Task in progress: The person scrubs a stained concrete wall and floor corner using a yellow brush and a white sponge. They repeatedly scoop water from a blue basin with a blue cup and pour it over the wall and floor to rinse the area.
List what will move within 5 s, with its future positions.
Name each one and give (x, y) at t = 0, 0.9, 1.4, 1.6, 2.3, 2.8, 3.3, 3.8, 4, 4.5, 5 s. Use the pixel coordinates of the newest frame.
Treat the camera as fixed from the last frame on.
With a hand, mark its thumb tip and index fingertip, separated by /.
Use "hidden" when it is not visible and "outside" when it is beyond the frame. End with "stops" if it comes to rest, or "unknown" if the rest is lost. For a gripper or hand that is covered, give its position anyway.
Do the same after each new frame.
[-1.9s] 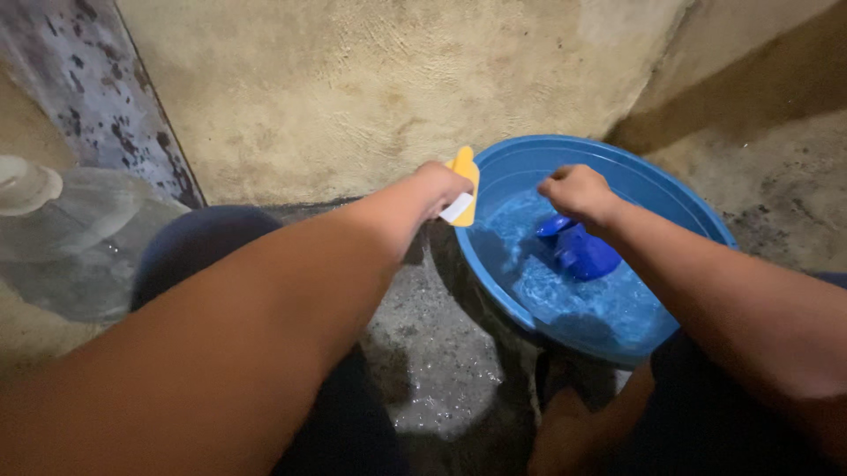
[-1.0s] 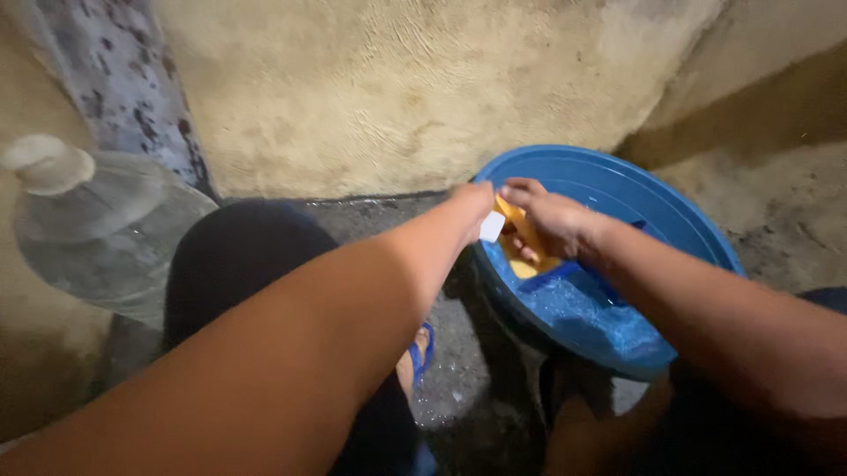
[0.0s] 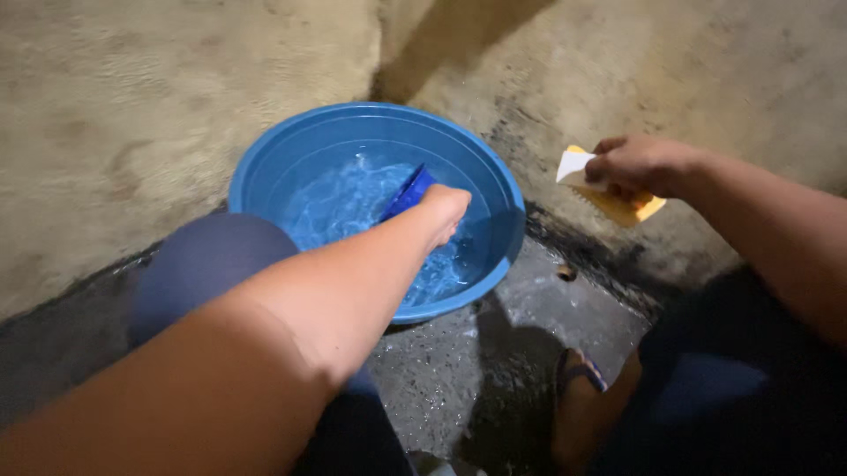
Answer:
yellow brush with white sponge: (605, 185) (591, 158) (535, 161) (511, 181) (507, 188) (498, 185) (515, 188) (515, 180) (515, 183) (521, 176) (522, 169)
blue plastic basin: (376, 212) (376, 212) (376, 212) (376, 212) (357, 210) (370, 203) (380, 207) (350, 231) (337, 244) (326, 249) (288, 260)
blue cup with long handle: (414, 198) (514, 208) (481, 223) (461, 220) (416, 205) stops
left hand: (466, 201)/(463, 211) (495, 180)/(492, 181) (440, 210)/(440, 214) (406, 212)/(401, 214) (280, 253)/(246, 239) (280, 254)/(224, 247) (282, 250)/(237, 244) (221, 256)/(185, 250) (195, 263)/(160, 257) (253, 208)/(234, 197) (471, 210)/(469, 196)
right hand: (589, 175)/(589, 177) (583, 145)/(583, 144) (527, 139)/(525, 148) (506, 163)/(509, 162) (499, 168)/(500, 176) (489, 169)/(491, 173) (508, 169)/(508, 172) (506, 165)/(506, 163) (504, 165)/(505, 165) (512, 160)/(512, 159) (517, 152)/(517, 153)

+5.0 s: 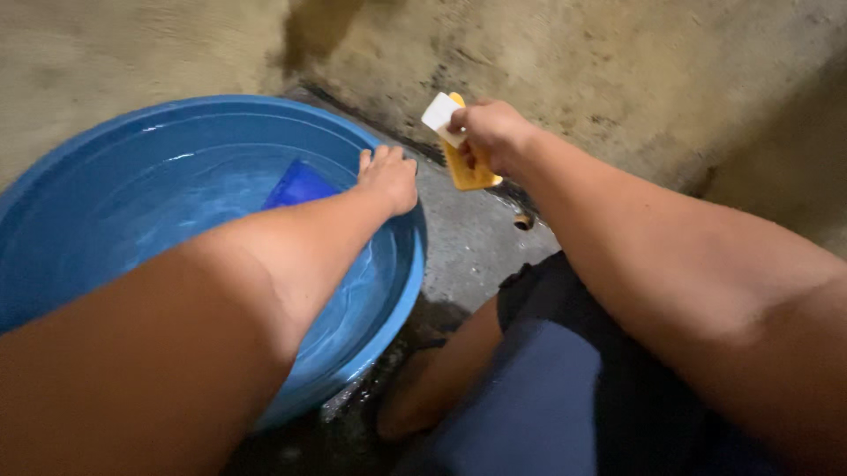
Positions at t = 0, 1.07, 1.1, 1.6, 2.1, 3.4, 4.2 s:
yellow brush with white sponge: (459, 141) (468, 147) (469, 149) (457, 178) (433, 174) (410, 162) (381, 133)
blue plastic basin: (205, 258) (203, 275) (197, 279) (147, 326) (155, 335) (87, 347) (53, 363)
left hand: (408, 188)/(407, 172) (396, 255)/(389, 253) (394, 261)/(387, 258) (383, 333)/(372, 324) (323, 218)/(317, 216) (327, 285)/(316, 285) (277, 252)/(271, 254)
right hand: (452, 123)/(454, 123) (459, 128)/(460, 136) (460, 129)/(462, 137) (449, 157)/(450, 165) (425, 154)/(426, 159) (400, 142)/(401, 143) (368, 110)/(373, 119)

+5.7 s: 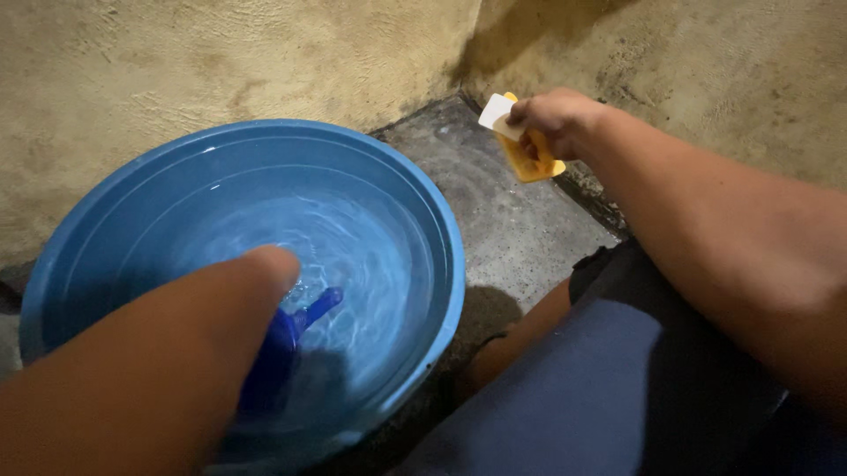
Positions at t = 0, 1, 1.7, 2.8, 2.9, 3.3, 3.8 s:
yellow brush with white sponge: (519, 138) (520, 137) (520, 134) (552, 149) (552, 147) (549, 138) (546, 146)
blue cup with long handle: (265, 360) (265, 360) (306, 270) (383, 262) (380, 259) (333, 225) (359, 168)
left hand: (296, 291)/(288, 285) (241, 305)/(240, 304) (269, 244)/(266, 252) (334, 275)/(336, 262) (331, 273)/(325, 265) (294, 259)/(277, 266) (300, 208)/(285, 211)
right hand: (507, 111)/(509, 124) (506, 116)/(510, 127) (511, 111)/(513, 122) (544, 128)/(545, 136) (543, 123)/(544, 132) (542, 115)/(544, 126) (543, 121)/(546, 132)

